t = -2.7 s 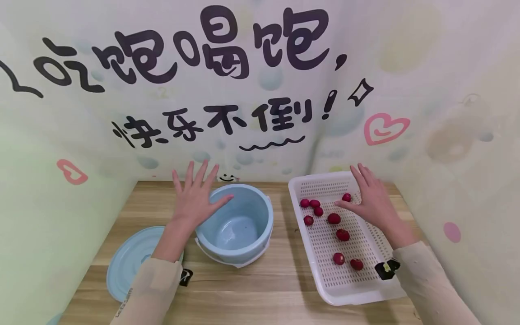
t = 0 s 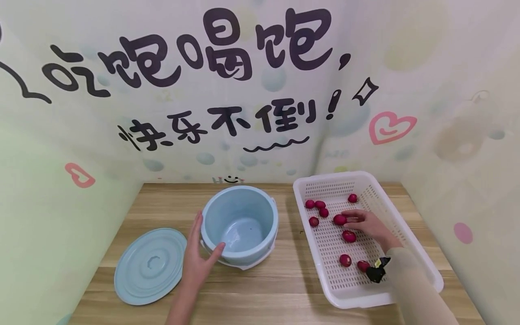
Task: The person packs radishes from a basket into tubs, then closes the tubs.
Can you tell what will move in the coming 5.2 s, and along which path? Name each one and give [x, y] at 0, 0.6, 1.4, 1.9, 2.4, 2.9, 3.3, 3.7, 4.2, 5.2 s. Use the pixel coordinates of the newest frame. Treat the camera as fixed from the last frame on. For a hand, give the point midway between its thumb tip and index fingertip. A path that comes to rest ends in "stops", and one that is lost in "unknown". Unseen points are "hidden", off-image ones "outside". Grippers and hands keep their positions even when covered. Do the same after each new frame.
red radish: [340, 219] [338, 220] [337, 214] [337, 213] [336, 211] [335, 211] [334, 209] [332, 208] [328, 208] [311, 208]
right hand: [340, 219] [339, 219] [338, 212] [338, 211] [338, 210] [337, 209] [336, 208] [335, 207] [330, 207] [313, 206]

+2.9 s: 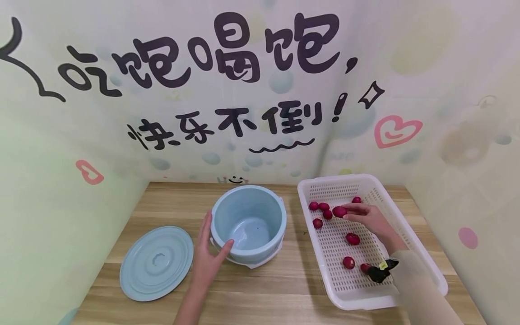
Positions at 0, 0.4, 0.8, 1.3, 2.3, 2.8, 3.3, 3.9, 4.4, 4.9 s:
red radish: [340, 212] [338, 211] [337, 210] [333, 209] [316, 209] [302, 207] [291, 210] [282, 212] [280, 212] [245, 229]
right hand: [341, 211] [340, 209] [339, 209] [334, 208] [318, 207] [304, 207] [293, 209] [284, 210] [282, 210] [291, 206]

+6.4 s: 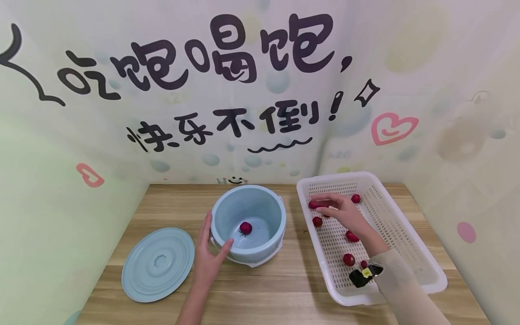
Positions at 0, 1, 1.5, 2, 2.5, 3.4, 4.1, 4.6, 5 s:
red radish: [318, 221] [318, 221] [318, 221] [318, 221] [317, 221] [318, 219] [322, 213] [321, 208] [320, 205]
right hand: [313, 204] [318, 210] [318, 214] [316, 218] [315, 222] [316, 218] [320, 212] [320, 207] [319, 204]

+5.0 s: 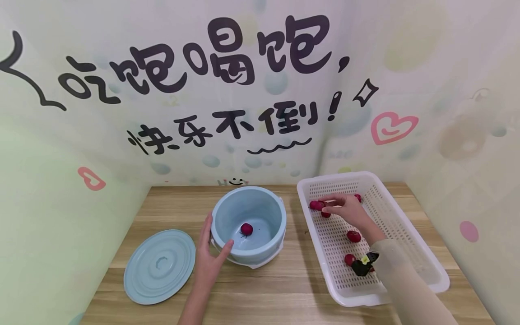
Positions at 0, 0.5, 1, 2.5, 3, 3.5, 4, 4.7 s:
red radish: [319, 206] [314, 203] [304, 204] [251, 237] stops
right hand: [319, 204] [313, 202] [304, 203] [280, 207] [287, 205] [296, 205] [304, 205] [315, 206]

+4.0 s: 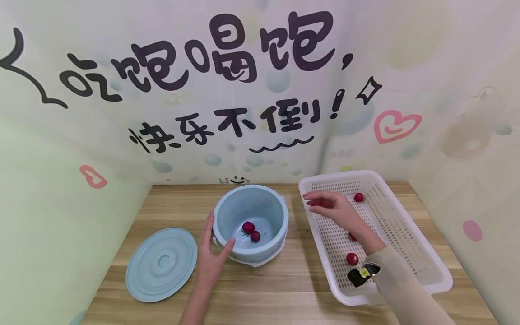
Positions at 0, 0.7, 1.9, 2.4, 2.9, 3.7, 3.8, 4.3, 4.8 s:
right hand: [306, 203] [317, 204] [338, 207] [346, 210] [349, 217] [354, 236] stops

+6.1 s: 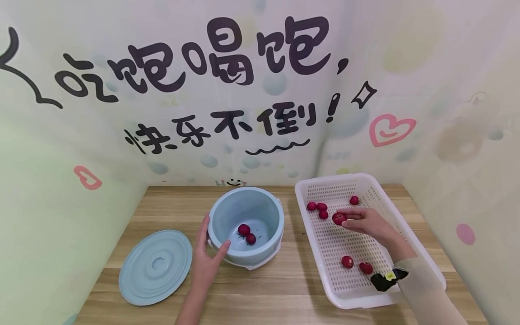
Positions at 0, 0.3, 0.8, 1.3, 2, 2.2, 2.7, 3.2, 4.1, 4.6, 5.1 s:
light blue plastic tub: [246, 227] [252, 227] [255, 227] [262, 228] stops
red radish: [340, 218] [334, 215] [312, 209] [295, 209] [248, 237] stops
red radish: [347, 262] [347, 262] [347, 262] [347, 262] [347, 262] [347, 262] [347, 262] [347, 262] [344, 261] [342, 273] [338, 272]
left hand: [218, 227] [225, 227] [231, 225] [238, 225] stops
right hand: [338, 218] [333, 213] [311, 209] [295, 209] [317, 215] [327, 219] [344, 228] [348, 242] [341, 265] [340, 274] [336, 273]

